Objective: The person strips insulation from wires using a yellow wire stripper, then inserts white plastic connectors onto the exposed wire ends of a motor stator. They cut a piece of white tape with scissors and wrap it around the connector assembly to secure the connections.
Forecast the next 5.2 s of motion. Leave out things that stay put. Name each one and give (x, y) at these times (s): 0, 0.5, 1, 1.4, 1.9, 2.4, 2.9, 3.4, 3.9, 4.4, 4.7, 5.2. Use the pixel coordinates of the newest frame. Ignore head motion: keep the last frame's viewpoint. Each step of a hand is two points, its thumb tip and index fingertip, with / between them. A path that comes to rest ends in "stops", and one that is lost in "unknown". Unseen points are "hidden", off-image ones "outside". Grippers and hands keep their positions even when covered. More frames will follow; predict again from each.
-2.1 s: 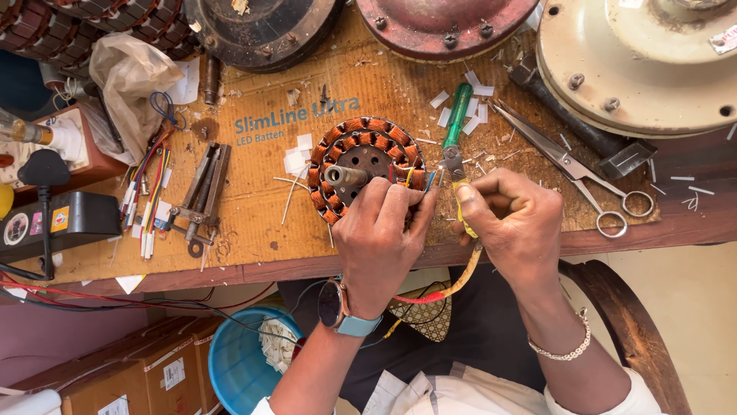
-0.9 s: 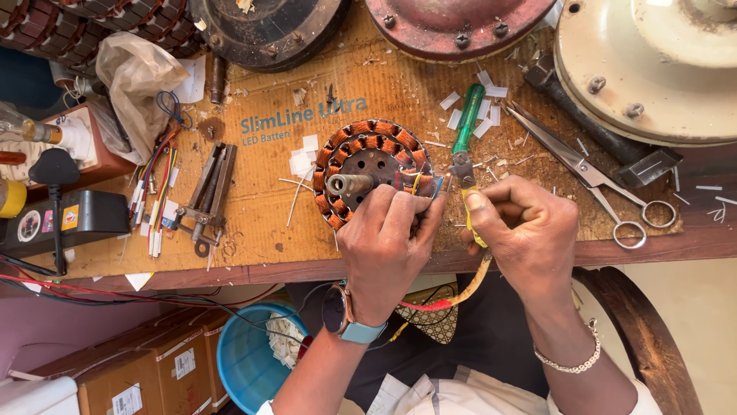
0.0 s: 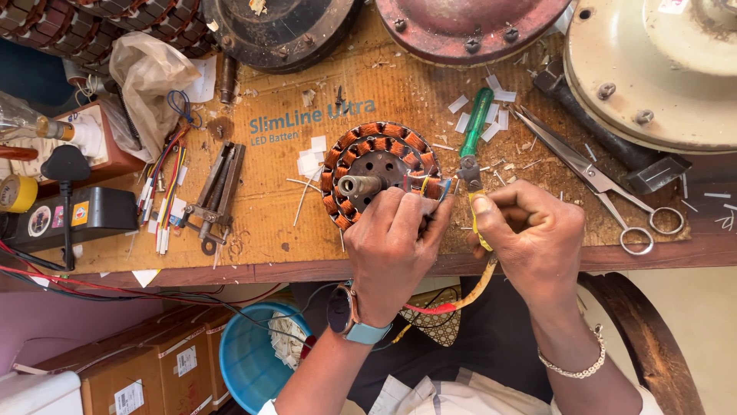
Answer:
yellow-handled tool with red cable: (476, 201) (474, 200) (513, 189) (530, 214) (555, 286) (544, 302) (556, 291) (533, 303) (529, 250) (487, 183) (458, 178) (458, 178)
red, yellow and blue leads with white sleeves: (424, 187) (423, 187) (420, 219) (408, 243) (408, 243) (408, 243) (408, 243) (396, 240) (384, 253) (391, 240) (396, 241) (406, 243)
left hand: (447, 199)/(428, 209) (447, 201)/(428, 213) (409, 257)/(383, 264) (434, 384)/(417, 384) (452, 391)/(438, 387) (412, 390)/(397, 380) (342, 327)/(324, 304) (339, 319)/(329, 311) (330, 320)/(325, 318) (336, 314)/(326, 303) (350, 313)/(346, 304) (351, 331)/(352, 316)
right hand: (479, 201)/(479, 208) (478, 201)/(478, 208) (519, 184)/(513, 194) (539, 213)/(534, 215) (535, 304)/(548, 280) (526, 323)/(542, 302) (529, 313)/(548, 297) (506, 322)/(527, 314) (519, 272)/(527, 244) (492, 199)/(503, 184) (446, 296)/(445, 285) (368, 327)/(373, 311)

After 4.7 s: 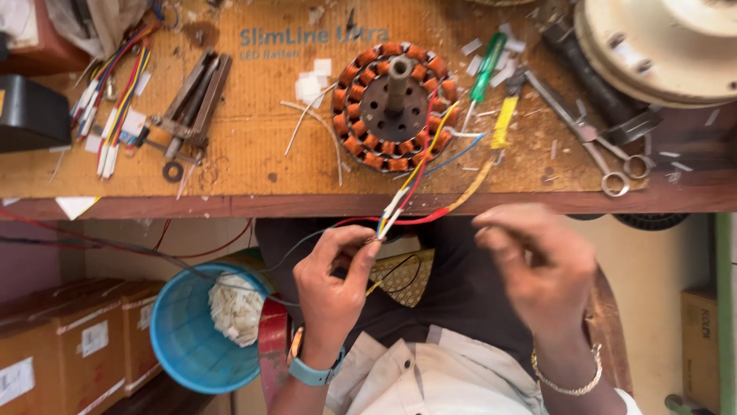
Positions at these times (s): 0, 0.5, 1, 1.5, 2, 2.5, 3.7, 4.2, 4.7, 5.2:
red, yellow and blue leads with white sleeves: (412, 179) (419, 183) (416, 179) (414, 189) (414, 191) (417, 185) (417, 189) (413, 181) (408, 188) (376, 151)
thin black wire with yellow tape: (373, 288) (373, 288) (373, 288) (373, 288) hidden hidden (374, 290) (368, 291) (369, 290) (360, 298)
left hand: (376, 240)/(371, 231) (378, 258)/(378, 243) (371, 255)/(378, 248) (364, 255)/(363, 241) (371, 247)/(373, 243) (372, 246)/(372, 242) (367, 249)/(371, 242) (368, 250)/(379, 257) (363, 249)/(356, 232) (346, 250)/(335, 227)
right hand: (493, 218)/(492, 208) (390, 258)/(397, 241) (392, 250)/(400, 241) (394, 252)/(399, 247) (386, 250)/(395, 241) (386, 247)/(394, 241) (384, 250)/(394, 242) (385, 253)/(393, 248) (375, 250)/(384, 244) (367, 293)/(369, 281)

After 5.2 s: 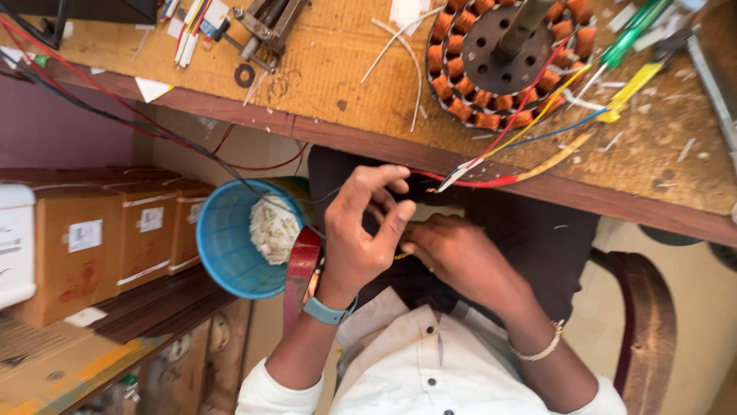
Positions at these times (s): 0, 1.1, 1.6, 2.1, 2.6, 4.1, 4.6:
copper-wound motor stator: (510, 54) (543, 33) (553, 13) (547, 47) (547, 32) (528, 31) (528, 31)
red, yellow and blue leads with white sleeves: (501, 146) (501, 146) (501, 146) (501, 146) (501, 146) (452, 123) (458, 120)
thin black wire with yellow tape: (402, 256) (413, 242) stops
left hand: (409, 205)/(405, 177) outside (528, 40)/outside (588, 13)/outside outside (384, 165)/(378, 153) (360, 166)/(355, 139)
right hand: (413, 253)/(418, 243) (550, 242)/(539, 234) (576, 219)/(563, 214) (572, 212)/(558, 207) (570, 209)/(554, 203) (577, 202)/(562, 197) (572, 226)/(557, 219)

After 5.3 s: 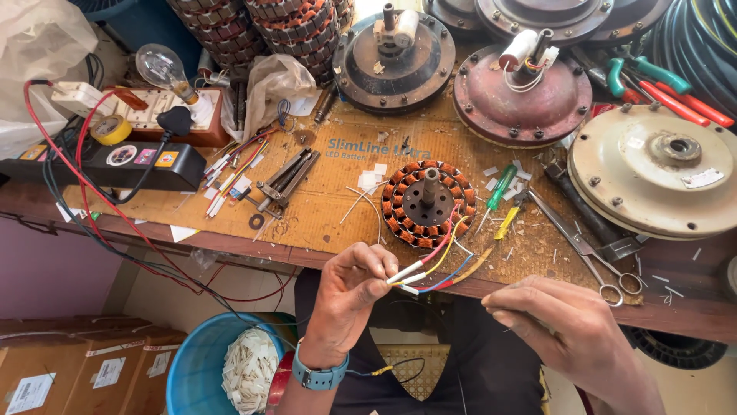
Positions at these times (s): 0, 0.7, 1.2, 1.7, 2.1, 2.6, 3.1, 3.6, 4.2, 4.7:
red, yellow and blue leads with white sleeves: (431, 267) (417, 246) (418, 254) (427, 262) (436, 273) (437, 262) (422, 258) (404, 245) stops
left hand: (381, 287)/(379, 276) (389, 252)/(376, 250) (395, 259)/(379, 256) (405, 263)/(393, 262) (406, 279)/(397, 279) (406, 285)/(398, 279) (383, 273)/(372, 270) (346, 256)/(341, 255) (367, 229)/(358, 206) (390, 222)/(383, 193)
right hand: (498, 317)/(497, 301) (459, 276)/(458, 254) (431, 239)/(429, 227) (423, 266)/(423, 242) (435, 301)/(442, 272) (429, 284)/(434, 265) (437, 270)/(447, 248) (439, 259)/(449, 249) (493, 211)/(484, 179) (482, 220)/(476, 187)

